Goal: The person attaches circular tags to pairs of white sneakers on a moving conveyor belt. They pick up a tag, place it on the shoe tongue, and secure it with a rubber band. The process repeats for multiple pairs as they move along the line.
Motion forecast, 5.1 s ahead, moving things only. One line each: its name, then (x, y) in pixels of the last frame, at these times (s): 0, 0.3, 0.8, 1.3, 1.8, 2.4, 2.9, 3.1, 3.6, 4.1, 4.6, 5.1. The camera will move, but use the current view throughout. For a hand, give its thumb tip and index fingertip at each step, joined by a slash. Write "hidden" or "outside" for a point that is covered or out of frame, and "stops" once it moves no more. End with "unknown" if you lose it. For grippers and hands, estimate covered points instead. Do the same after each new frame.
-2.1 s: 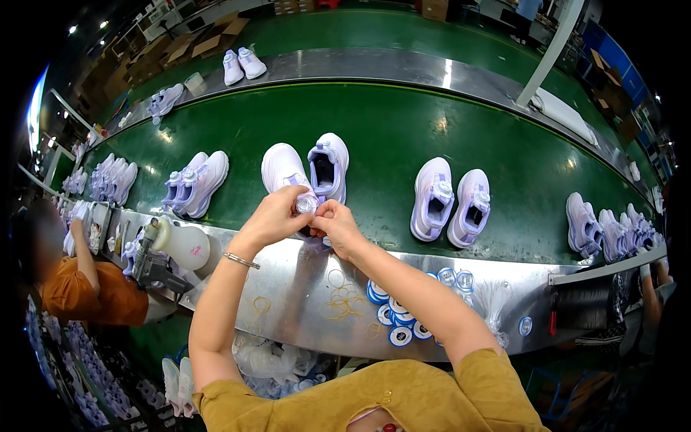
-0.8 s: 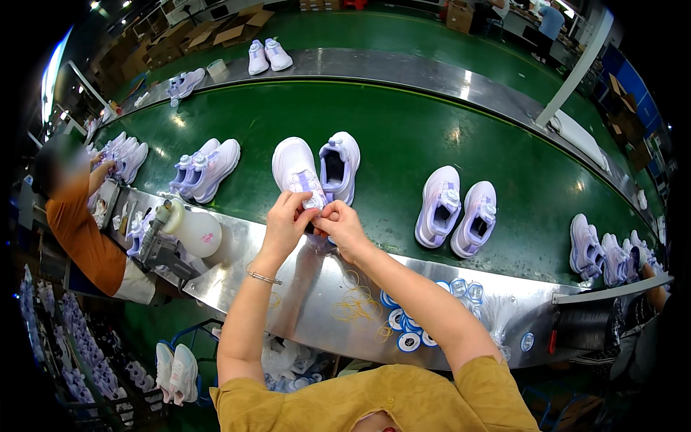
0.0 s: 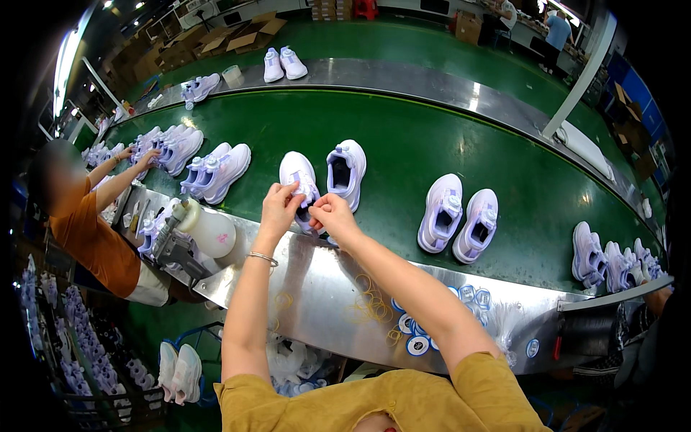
white and lilac sneaker: (345, 174) (346, 175) (374, 206) (375, 207) (379, 206) (382, 208) (384, 206) (386, 206) (388, 207) (389, 205) (395, 205) (400, 211)
left hand: (301, 197)/(298, 184) (288, 182)/(282, 174) (374, 212)/(358, 190) (362, 213)/(364, 205) (357, 202)/(358, 195) (381, 196)/(376, 194) (381, 197)/(381, 192) (391, 188)/(384, 186) (389, 193)/(380, 191) (389, 177)/(376, 180) (390, 187)/(382, 187) (380, 185)/(372, 181)
right hand: (309, 209)/(313, 207) (334, 201)/(348, 196) (387, 209)/(397, 189) (393, 209)/(387, 193) (382, 220)/(378, 211) (381, 223)/(377, 212) (383, 223)/(378, 212) (383, 222)/(378, 211) (386, 223)/(381, 213) (386, 225)/(382, 210) (388, 224)/(384, 209) (413, 222)/(408, 208)

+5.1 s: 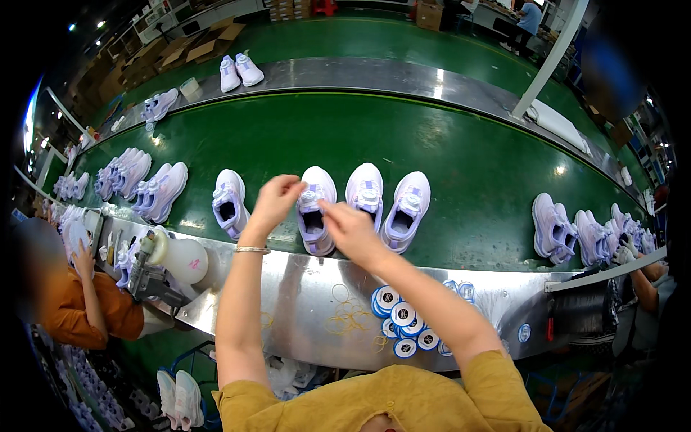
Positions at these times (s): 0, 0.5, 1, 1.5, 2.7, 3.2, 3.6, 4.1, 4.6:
white and lilac sneaker: (316, 211) (306, 225) stops
pair of white and lilac sneakers: (387, 208) (381, 206) (493, 210) (551, 220) (543, 227) stops
thin clear plastic tag fastener: hidden hidden hidden hidden (518, 293) (525, 311) (552, 305) (450, 336) (444, 338)
left hand: (299, 187)/(294, 184) (305, 209)/(297, 205) (304, 225)/(298, 215) (266, 257)/(259, 245) (500, 350)/(504, 325) (505, 343)/(504, 320) (514, 349)/(521, 330) (420, 358)/(423, 355) (425, 355)/(426, 350)
right hand: (330, 220)/(322, 206) (375, 241)/(374, 227) (506, 239)/(502, 226) (558, 239)/(557, 232) (523, 293)/(520, 294) (528, 317)/(529, 314) (553, 312)/(553, 311) (450, 343)/(455, 333) (445, 342)/(449, 339)

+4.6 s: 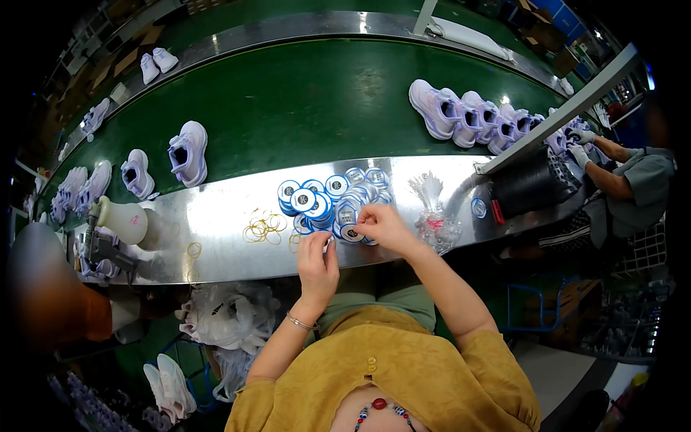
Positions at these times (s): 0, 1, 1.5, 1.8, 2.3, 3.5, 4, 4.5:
thin clear plastic tag fastener: (354, 226) (379, 217) (376, 225) (382, 221) (388, 222) (378, 259) (365, 268) (375, 259)
left hand: (333, 243)/(331, 235) (350, 226)/(355, 226) (347, 233)/(343, 222) (355, 233)/(353, 220) (370, 226)/(372, 226) (366, 251)/(371, 249) (359, 259)/(358, 259) (348, 237)/(339, 224)
right hand: (355, 229)/(361, 227) (380, 222)/(382, 223) (375, 230)/(386, 223) (384, 222)/(390, 222) (389, 227)/(393, 227) (383, 251)/(384, 252) (367, 267)/(369, 268) (376, 254)/(378, 257)

